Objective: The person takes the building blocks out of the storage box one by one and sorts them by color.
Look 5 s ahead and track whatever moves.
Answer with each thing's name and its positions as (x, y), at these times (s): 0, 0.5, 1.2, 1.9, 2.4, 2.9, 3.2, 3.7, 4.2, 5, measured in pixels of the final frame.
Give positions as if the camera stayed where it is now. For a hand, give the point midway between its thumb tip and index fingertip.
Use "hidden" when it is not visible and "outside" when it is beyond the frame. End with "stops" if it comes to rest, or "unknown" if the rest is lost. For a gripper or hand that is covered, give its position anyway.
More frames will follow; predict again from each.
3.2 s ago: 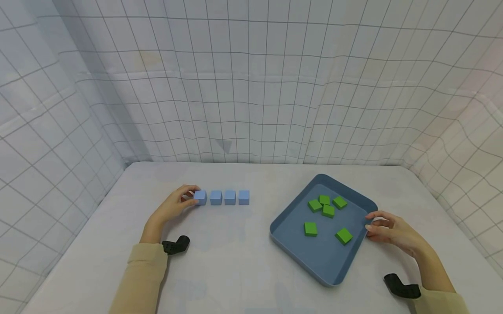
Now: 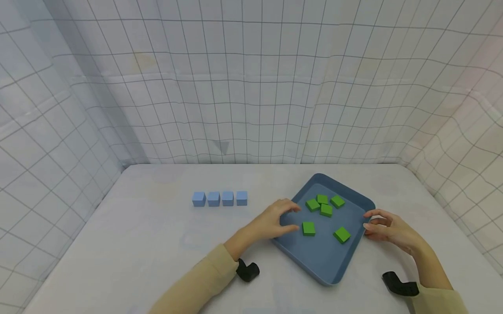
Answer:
green square block: (309, 229) (309, 229) (309, 229) (311, 233) (313, 236) (315, 236) (315, 233) (298, 222) (274, 221) (247, 227)
left hand: (292, 219) (300, 224) (301, 224) (303, 231) (304, 235) (305, 236) (305, 232) (288, 223) (265, 223) (238, 228)

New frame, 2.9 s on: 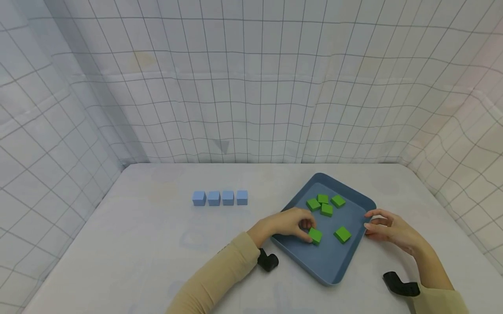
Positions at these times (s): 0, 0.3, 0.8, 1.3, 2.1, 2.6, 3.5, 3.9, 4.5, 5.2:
green square block: (315, 235) (316, 232) (298, 221) (274, 221) (247, 227) (243, 231) stops
left hand: (305, 236) (305, 232) (288, 223) (265, 222) (238, 227) (234, 232) (234, 235) (235, 230) (265, 222) (305, 231)

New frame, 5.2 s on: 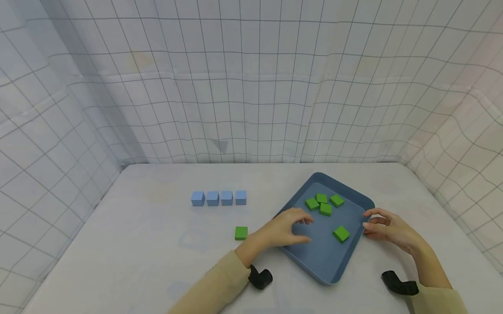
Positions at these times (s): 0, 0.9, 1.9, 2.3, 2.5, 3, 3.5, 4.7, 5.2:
green square block: (341, 234) (341, 234) (342, 233) (343, 235) (343, 235) (342, 235) (343, 229) (322, 226) (301, 225)
left hand: (303, 231) (326, 233) (333, 232) (332, 233) (333, 234) (333, 234) (333, 229) (312, 226) (290, 226)

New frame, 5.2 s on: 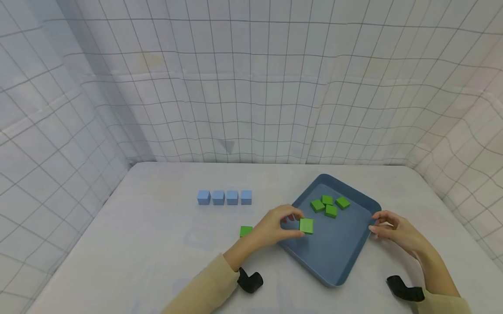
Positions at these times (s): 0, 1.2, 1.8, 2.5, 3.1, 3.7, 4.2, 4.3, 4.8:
green square block: (307, 226) (250, 225) (234, 227) (230, 230) stops
left hand: (296, 227) (241, 226) (226, 228) (222, 230) (221, 231) (232, 218) (266, 209) (272, 207) (295, 198)

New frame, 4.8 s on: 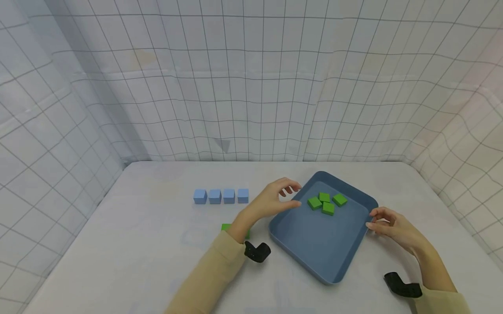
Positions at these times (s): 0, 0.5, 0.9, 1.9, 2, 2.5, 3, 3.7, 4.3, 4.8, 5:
green square block: (329, 208) (329, 208) (329, 208) (329, 209) (329, 209) (329, 209) (330, 211) (333, 198) (333, 192) (324, 193) (317, 197)
left hand: (292, 196) (312, 190) (321, 193) (321, 208) (321, 209) (320, 209) (321, 211) (325, 199) (324, 193) (314, 194) (308, 198)

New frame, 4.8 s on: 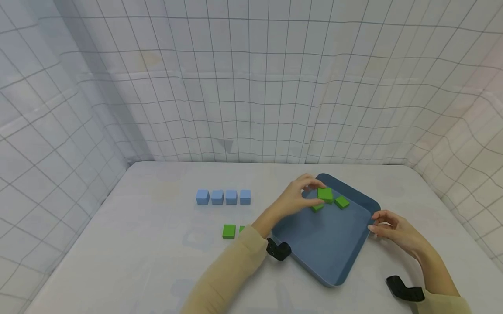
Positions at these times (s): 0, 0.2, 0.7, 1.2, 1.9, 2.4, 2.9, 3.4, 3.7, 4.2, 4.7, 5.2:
green square block: (325, 194) (319, 199) (295, 207) (270, 213) (238, 221) (219, 225) (214, 230) (213, 231) (213, 230) (213, 231) (213, 231) hidden
left hand: (316, 196) (310, 199) (286, 207) (263, 214) (230, 223) (212, 227) (206, 230) (206, 231) (206, 231) (206, 227) (223, 216) (258, 205)

